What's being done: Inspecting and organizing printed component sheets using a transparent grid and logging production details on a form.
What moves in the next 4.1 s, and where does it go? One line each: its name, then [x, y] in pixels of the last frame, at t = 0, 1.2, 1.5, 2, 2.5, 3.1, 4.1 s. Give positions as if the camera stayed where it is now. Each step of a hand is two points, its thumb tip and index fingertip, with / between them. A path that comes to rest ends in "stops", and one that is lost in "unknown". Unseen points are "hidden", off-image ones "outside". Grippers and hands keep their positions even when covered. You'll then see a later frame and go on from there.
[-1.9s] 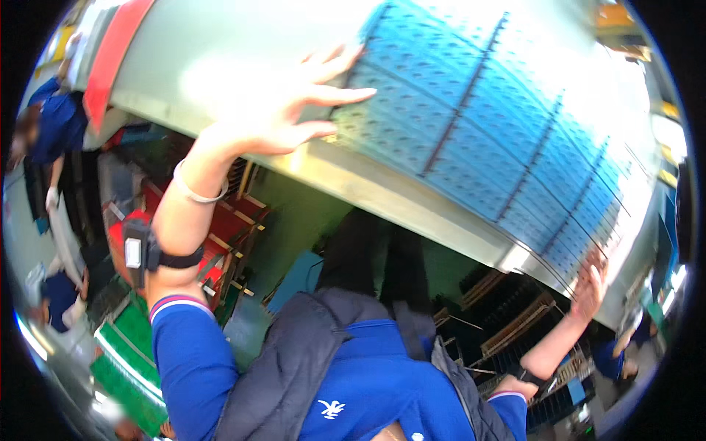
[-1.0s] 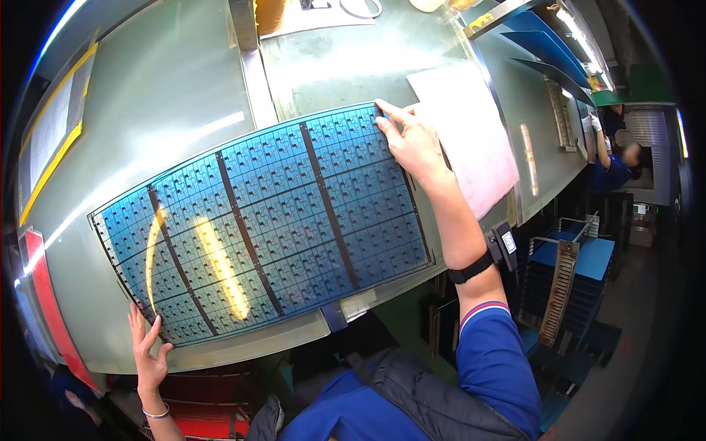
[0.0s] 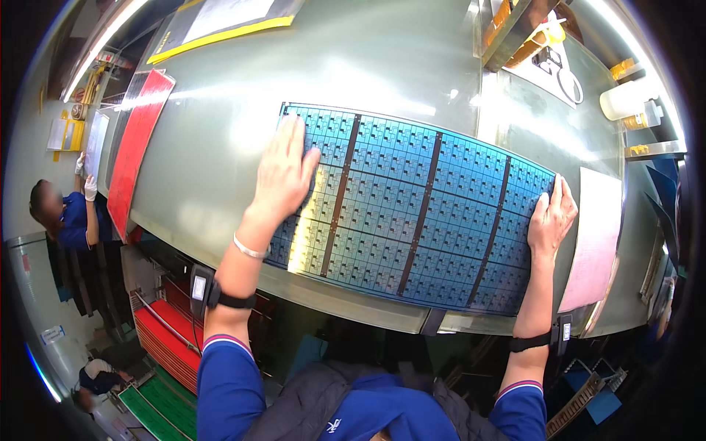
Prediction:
blue circuit panel with black grid film: [419, 212] [391, 196] [416, 208] [421, 213] [420, 214] [402, 273] hidden
left hand: [314, 153]/[300, 122] [289, 126]/[276, 98] [295, 131]/[278, 99] [227, 184]/[216, 160] [292, 263]/[267, 227] [253, 259]/[259, 255] [338, 244]/[340, 217]
right hand: [546, 197]/[559, 176] [441, 314]/[455, 273] [528, 204]/[558, 183] [553, 294]/[574, 262] [506, 305]/[529, 281] [486, 340]/[485, 332] unknown

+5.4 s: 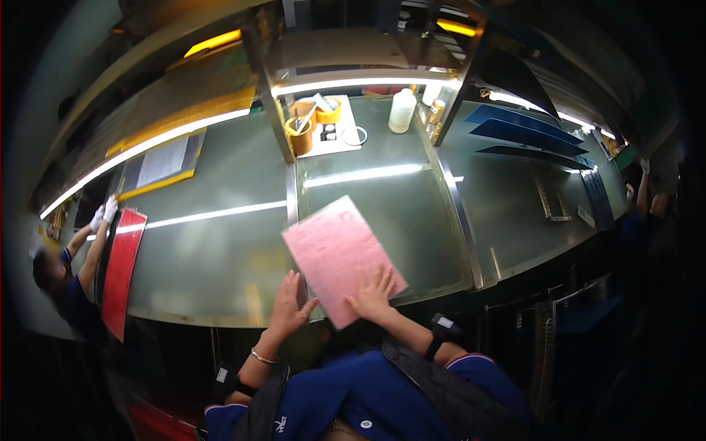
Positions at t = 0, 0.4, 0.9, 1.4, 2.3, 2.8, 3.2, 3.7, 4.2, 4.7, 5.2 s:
pink form in clear plastic sleeve: [343, 260] [306, 254] [293, 261] [287, 263] [282, 263] [270, 262] [275, 263] [267, 265] [263, 263] [261, 263] [252, 260]
yellow and black pen: hidden hidden hidden hidden [401, 227] [327, 256] [315, 261] [327, 255] [309, 257] [305, 279] [311, 279]
left hand: [315, 300]/[296, 274] [297, 291]/[279, 266] [309, 328]/[294, 306] [302, 334]/[294, 324] [300, 319]/[294, 300] [269, 306]/[270, 299] [260, 307]/[265, 304] [285, 309]/[278, 306] [272, 310]/[268, 305] [261, 312]/[259, 303] [270, 302]/[264, 295]
right hand: [346, 296]/[362, 268] [362, 272]/[369, 249] [322, 134]/[323, 128] [295, 122]/[296, 121] [399, 211]/[383, 206] [308, 253]/[307, 250] [296, 260]/[295, 258] [329, 248]/[319, 254] [309, 242]/[296, 241] [285, 275]/[284, 272] [287, 281]/[288, 277]

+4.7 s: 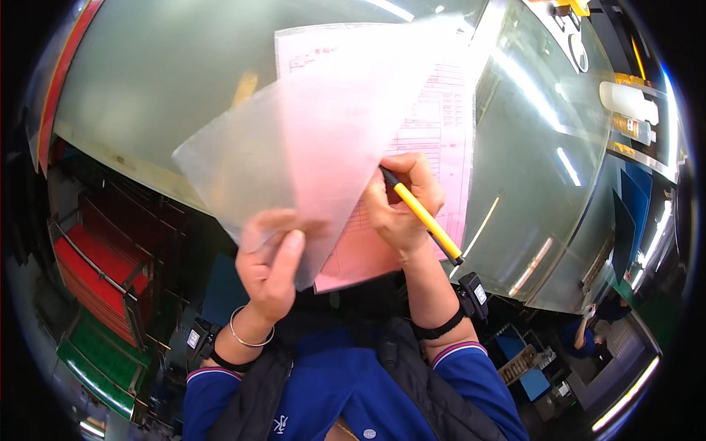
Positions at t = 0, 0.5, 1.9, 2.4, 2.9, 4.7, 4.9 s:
pink form in clear plastic sleeve: [373, 149] [376, 132] [392, 147] [392, 147] [393, 148] [430, 185] [428, 179]
yellow and black pen: [421, 215] [430, 220] [401, 209] [403, 208] [405, 211] [584, 83] outside
left hand: [292, 237]/[294, 212] [326, 230]/[321, 214] [251, 187]/[254, 195] [253, 187]/[256, 195] [254, 190]/[257, 198] [346, 240]/[366, 220] [339, 216]/[349, 196]
right hand: [376, 166]/[383, 165] [372, 179]/[381, 175] [357, 172]/[363, 170] [358, 171]/[365, 171] [359, 174]/[363, 174] [603, 73]/[592, 63] outside

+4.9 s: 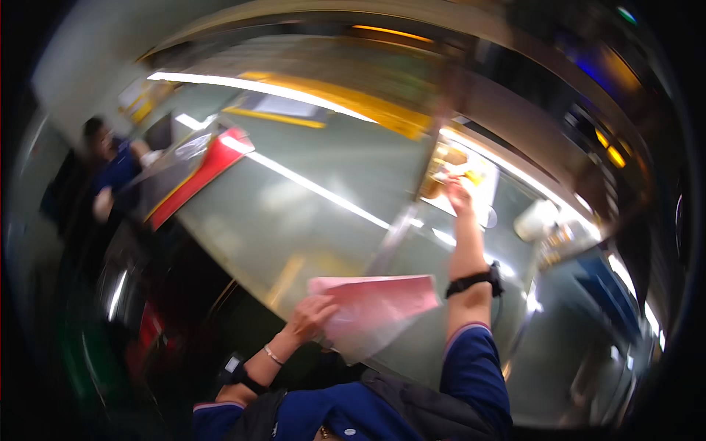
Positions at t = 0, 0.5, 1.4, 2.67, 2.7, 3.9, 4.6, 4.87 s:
pink form in clear plastic sleeve: [372, 306] [375, 296] [308, 269] [261, 278] [266, 278] [549, 208] [525, 142] [549, 150]
left hand: [328, 316]/[333, 306] [343, 300]/[346, 294] [257, 287]/[247, 283] [191, 318]/[189, 301] [197, 317]/[195, 298] [409, 259]/[412, 236] [387, 298]/[392, 292] [395, 296]/[399, 291]
right hand: [456, 172]/[447, 168] [453, 174]/[449, 170] [365, 225]/[369, 214] [279, 223]/[285, 217] [287, 223]/[298, 221] [573, 256]/[584, 242] [575, 204]/[582, 201] [591, 198]/[596, 196]

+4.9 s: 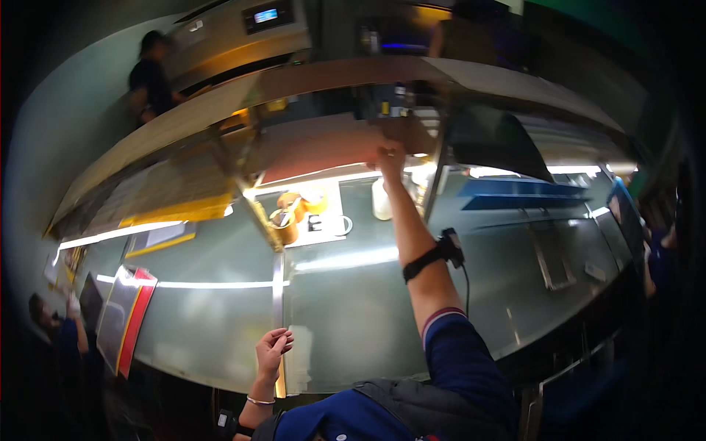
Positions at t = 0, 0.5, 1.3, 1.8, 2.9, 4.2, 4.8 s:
pink form in clear plastic sleeve: [322, 147] [312, 166] stops
blue backing panel: [496, 141] [482, 134] [478, 315] [242, 373] [218, 324] [216, 347] [212, 347]
transparent film with black circuit pattern: hidden [479, 136] [484, 309] [250, 359] [215, 320] [217, 346] [211, 347]
plain blue panel: hidden hidden hidden hidden [583, 416] hidden [346, 347]
left hand: [283, 336]/[286, 330] [287, 338]/[288, 333] [338, 351]/[355, 342] [219, 374]/[216, 357] [242, 353]/[227, 339] [241, 377]/[222, 366] [224, 390]/[206, 383]
right hand: [375, 149]/[382, 142] [499, 159]/[498, 161] [504, 367]/[513, 356] [294, 400]/[292, 399] [599, 369]/[610, 371] unknown

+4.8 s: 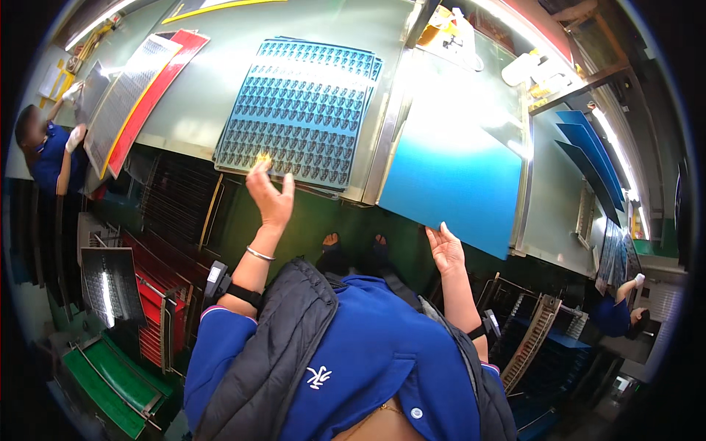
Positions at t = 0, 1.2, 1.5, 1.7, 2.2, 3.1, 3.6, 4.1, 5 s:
transparent film with black circuit pattern: [300, 112] [300, 112] [300, 112] [300, 112] [300, 112] [300, 112] [300, 114] [289, 112] outside
plain blue panel: [455, 176] [457, 178] [456, 175] [474, 170] [470, 158] [439, 152] [433, 155] stops
left hand: [291, 176]/[270, 161] [336, 195]/[335, 170] [329, 192]/[329, 168] [329, 196]/[329, 169] [325, 209]/[322, 182] [321, 210]/[318, 188] [326, 211]/[329, 197] [309, 189]/[308, 181] [348, 155]/[341, 134]
right hand: [447, 222]/[440, 219] [454, 221]/[441, 222] [450, 218]/[438, 215] [488, 212]/[489, 209] [497, 213]/[488, 194] [441, 208]/[431, 194] [388, 150]/[379, 132] [347, 146]/[331, 128] outside

